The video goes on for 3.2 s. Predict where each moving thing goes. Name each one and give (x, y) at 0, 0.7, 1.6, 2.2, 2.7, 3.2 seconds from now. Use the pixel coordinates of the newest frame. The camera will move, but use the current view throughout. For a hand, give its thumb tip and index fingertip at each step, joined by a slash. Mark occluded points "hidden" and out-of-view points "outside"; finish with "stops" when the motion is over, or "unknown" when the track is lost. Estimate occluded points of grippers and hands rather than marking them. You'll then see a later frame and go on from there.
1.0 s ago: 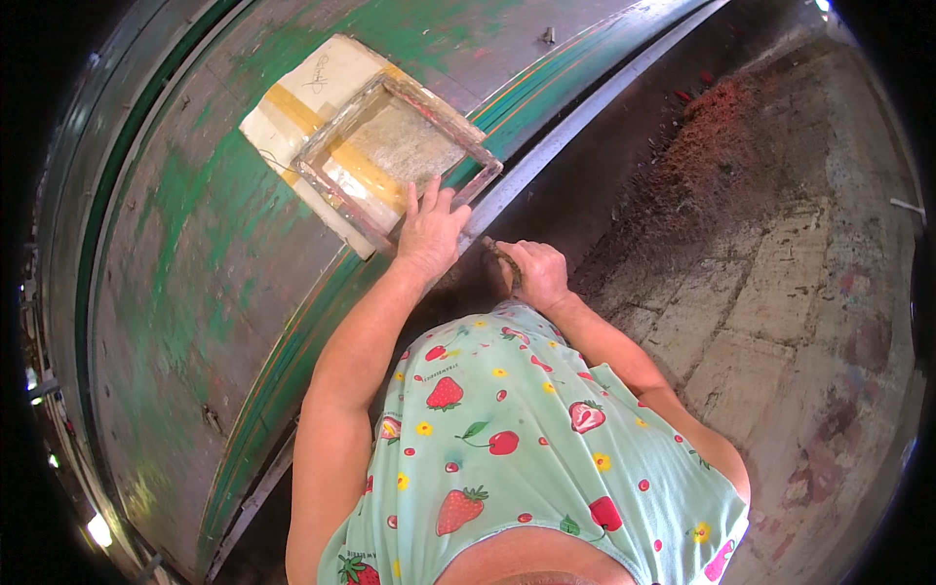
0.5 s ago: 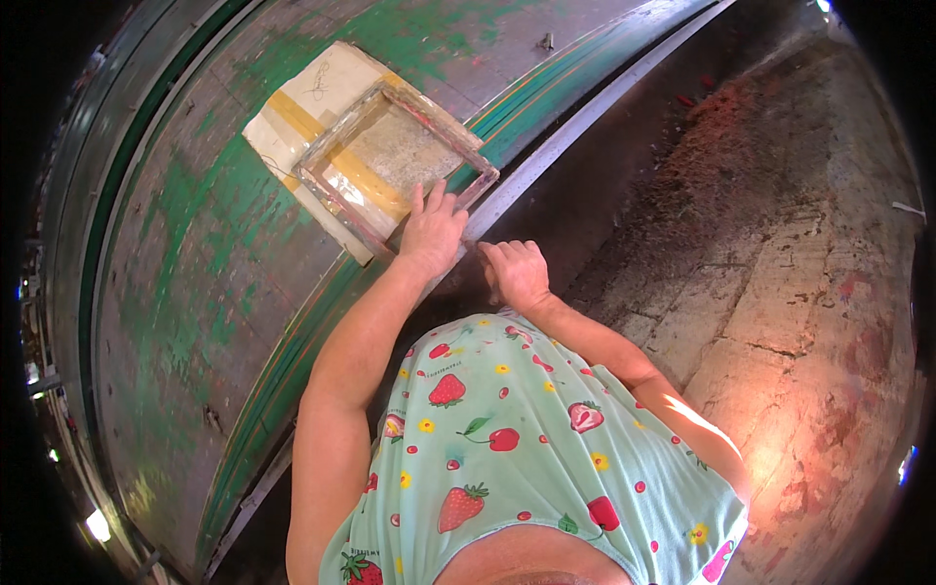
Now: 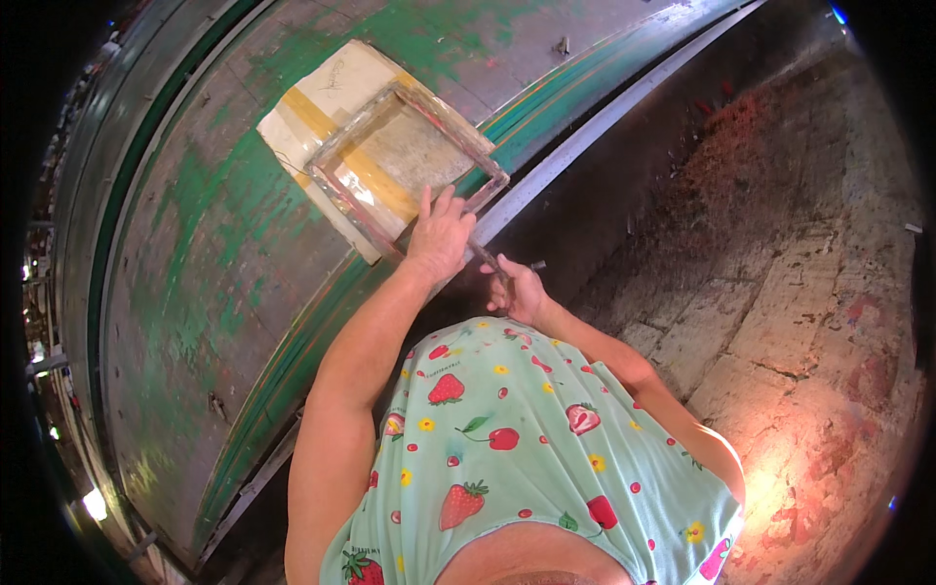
dark metal T-handle wrench: (499, 272) (495, 269) (493, 267) (501, 274) (563, 219) (525, 217)
left hand: (456, 248)/(463, 225) (458, 247)/(468, 217) (456, 248)/(464, 232) (454, 248)/(463, 226) (390, 241)/(378, 247) (391, 248)/(370, 243)
right hand: (502, 255)/(483, 271) (497, 274)/(502, 266) (490, 258)/(490, 277) (503, 258)/(495, 280) (542, 214)/(542, 218) (509, 220)/(506, 212)

